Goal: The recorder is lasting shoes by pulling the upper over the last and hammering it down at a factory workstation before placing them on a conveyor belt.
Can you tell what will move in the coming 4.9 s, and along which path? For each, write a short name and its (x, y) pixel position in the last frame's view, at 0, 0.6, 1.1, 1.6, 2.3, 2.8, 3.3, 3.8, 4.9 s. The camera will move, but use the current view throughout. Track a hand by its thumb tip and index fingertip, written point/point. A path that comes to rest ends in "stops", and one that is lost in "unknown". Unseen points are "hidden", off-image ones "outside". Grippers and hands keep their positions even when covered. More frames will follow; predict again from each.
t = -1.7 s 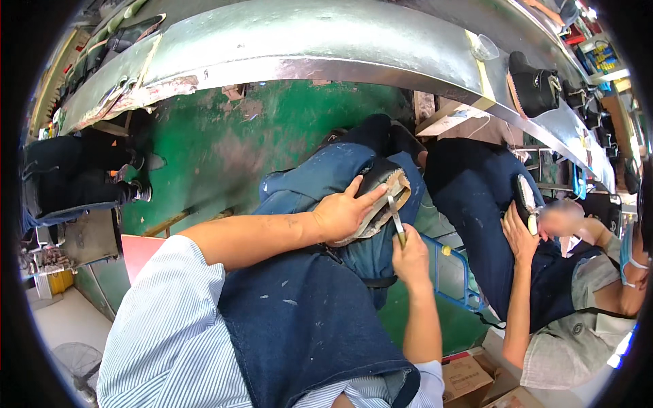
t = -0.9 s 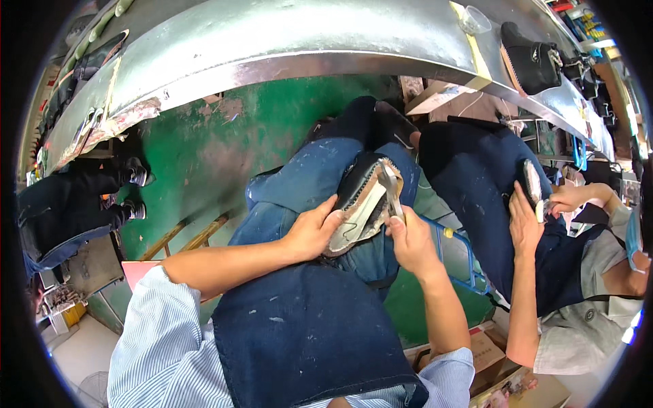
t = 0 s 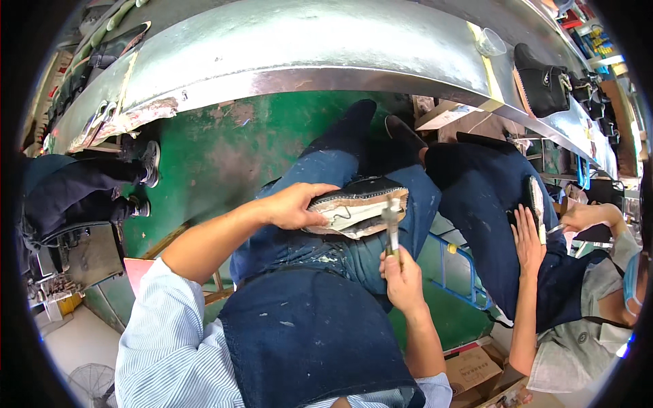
metal lasting pliers: (393, 231) (354, 220) (424, 239) (425, 243) (402, 262) (399, 248) (418, 240) (410, 225) (423, 192)
black ankle boot on a last: (357, 207) (358, 207) (382, 200) (394, 215) (380, 226) (376, 225) (387, 220) (386, 213) (387, 215)
left hand: (324, 220)/(340, 188) (323, 228)/(339, 192) (319, 224)/(342, 206) (389, 226)/(418, 192) (370, 208)/(373, 198) (369, 217)/(367, 199) (391, 231)/(390, 185) (380, 219)/(393, 186) (389, 223)/(406, 207)
right hand: (387, 258)/(386, 246) (351, 248)/(354, 242) (430, 249)/(405, 244) (426, 252)/(405, 246) (399, 291)/(405, 268) (401, 272)/(406, 264) (422, 257)/(427, 243) (400, 245)/(394, 246) (428, 211)/(426, 225)

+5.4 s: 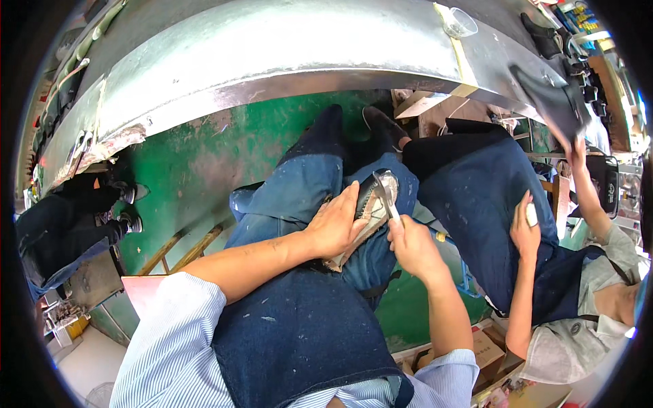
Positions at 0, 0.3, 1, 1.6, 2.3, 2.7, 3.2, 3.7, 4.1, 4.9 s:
metal lasting pliers: (389, 203) (384, 227) (361, 251) (400, 259) (375, 259) (361, 258) stops
black ankle boot on a last: (367, 214) (363, 217) (361, 219) (343, 236) (350, 231) (350, 208) (319, 153) outside outside outside
left hand: (365, 220)/(353, 181) (364, 226)/(349, 181) (339, 252)/(340, 201) (365, 239)/(370, 218) (331, 165)/(366, 170) (336, 178)/(364, 189) (290, 130)/(313, 111) outside outside outside
right hand: (393, 221)/(395, 232) (381, 247)/(386, 244) (363, 271)/(370, 267) (398, 279)/(389, 271) (384, 279)/(392, 263) (379, 207)/(368, 183) (367, 262)/(384, 235) (374, 256)/(385, 233) (381, 236)/(391, 219) (384, 218)/(395, 200)

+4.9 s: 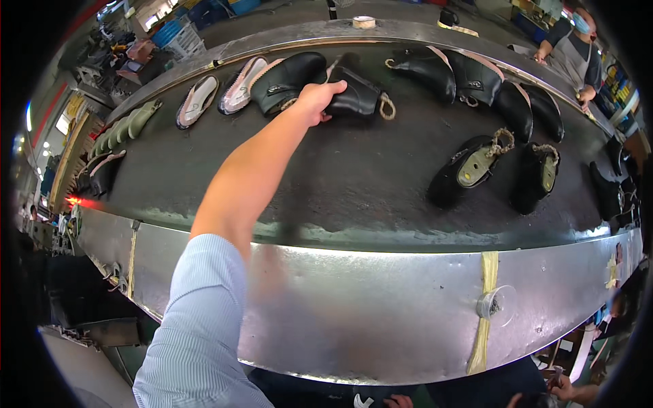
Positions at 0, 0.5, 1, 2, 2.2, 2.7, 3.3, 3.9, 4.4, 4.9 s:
metal lasting pliers: (363, 402) (363, 402) (363, 402) (379, 377) (386, 348) (399, 371) (374, 367) (373, 361) (394, 372) (406, 404)
black ankle boot on a last: (353, 92) (277, 288) stops
black ankle boot on a last: (285, 82) (285, 82) (295, 78) (188, 391) outside outside outside outside (327, 407) outside
left hand: (345, 84)/(340, 93) (269, 231)/(304, 208) (291, 86)/(284, 94) (166, 384)/(182, 355) outside/(282, 388) outside/(312, 404) outside/(311, 394) (308, 405)/(320, 388) (306, 403)/(324, 387) outside/(330, 391)
right hand: outside/(385, 400) (367, 404)/(381, 393) outside/(377, 402) outside outside outside outside outside outside outside

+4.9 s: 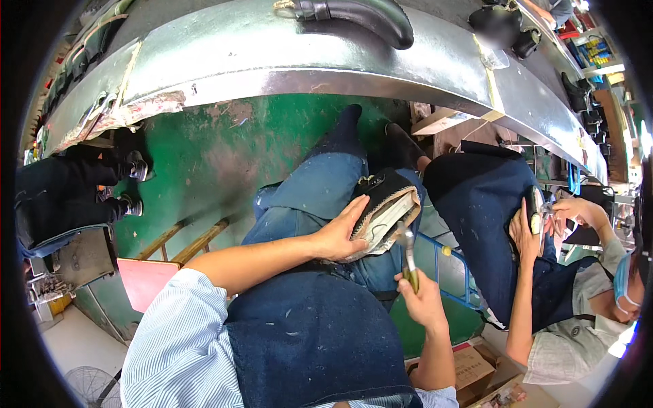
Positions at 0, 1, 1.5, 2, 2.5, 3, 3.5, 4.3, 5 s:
metal lasting pliers: (410, 261) (386, 238) (404, 229) (414, 225) (401, 217) (382, 237) (417, 263) (416, 263) (405, 236)
black ankle boot on a last: (382, 214) (380, 217) (382, 220) (377, 217) (383, 214) (376, 216) (391, 207) (396, 220) (387, 214)
left hand: (366, 245)/(365, 196) (360, 189)/(364, 194) (371, 198)/(371, 184) (377, 218)/(389, 193) (373, 244)/(387, 217) (357, 246)/(354, 201) (431, 175)/(419, 148) (393, 194)/(396, 188) (382, 214)/(369, 187)
right hand: (401, 281)/(402, 269) (388, 258)/(394, 248) (406, 255)/(420, 231) (415, 250)/(416, 250) (402, 234)/(407, 238) (390, 256)/(390, 261) (416, 275)/(400, 270) (412, 287)/(421, 264) (407, 259)/(410, 252)

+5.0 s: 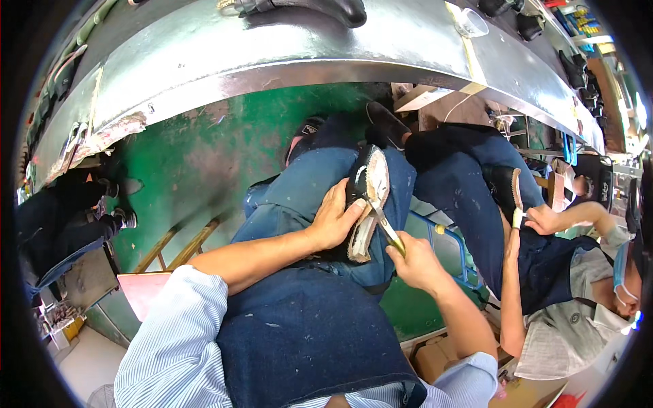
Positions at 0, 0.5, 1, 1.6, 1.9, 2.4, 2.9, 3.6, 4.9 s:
metal lasting pliers: (386, 224) (396, 216) (386, 197) (388, 194) (407, 174) (402, 178) (386, 202) (375, 232) (384, 225)
black ankle boot on a last: (365, 202) (367, 198) (367, 193) (370, 188) (369, 190) (368, 192) (366, 195) (371, 198) outside
left hand: (359, 203)/(345, 176) (368, 200)/(355, 159) (356, 195)/(353, 159) (360, 194)/(369, 165) (367, 193)/(377, 169) (366, 195)/(365, 161) (372, 200)/(346, 164) (352, 236)/(344, 175) outside
right hand: (390, 249)/(393, 240) (414, 237)/(415, 210) (385, 222)/(386, 216) (395, 220)/(379, 221) (410, 182)/(404, 196) (402, 181)/(402, 201) (387, 223)/(396, 222) (379, 252)/(383, 248) (380, 242)/(370, 239)

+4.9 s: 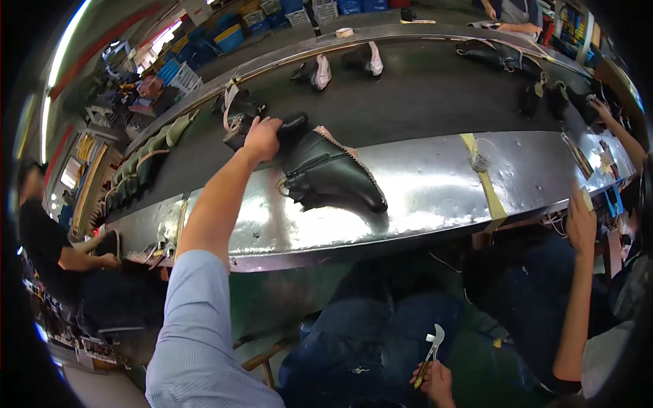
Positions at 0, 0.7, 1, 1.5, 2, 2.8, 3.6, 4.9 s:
metal lasting pliers: (432, 351) (440, 352) (437, 355) (439, 357) (407, 375) (386, 348) (405, 323) (431, 377)
black ankle boot on a last: (332, 173) (324, 186) (341, 258) (409, 337) (373, 351) (361, 338) (371, 332) (421, 339)
black ankle boot on a last: (262, 133) (269, 146) stops
left hand: (276, 137)/(281, 121) (319, 220)/(279, 187) (322, 310)/(302, 263) (411, 358)/(397, 321) (378, 349)/(395, 317) (352, 329)/(366, 302) (352, 344)/(350, 313) (407, 322)/(418, 320)
right hand: (426, 366)/(419, 363) (446, 360)/(428, 365) (444, 362)/(425, 368) (442, 365)/(425, 367) (396, 400)/(399, 387) (388, 366)/(392, 352) (384, 348)/(398, 337) (424, 399)/(424, 391)

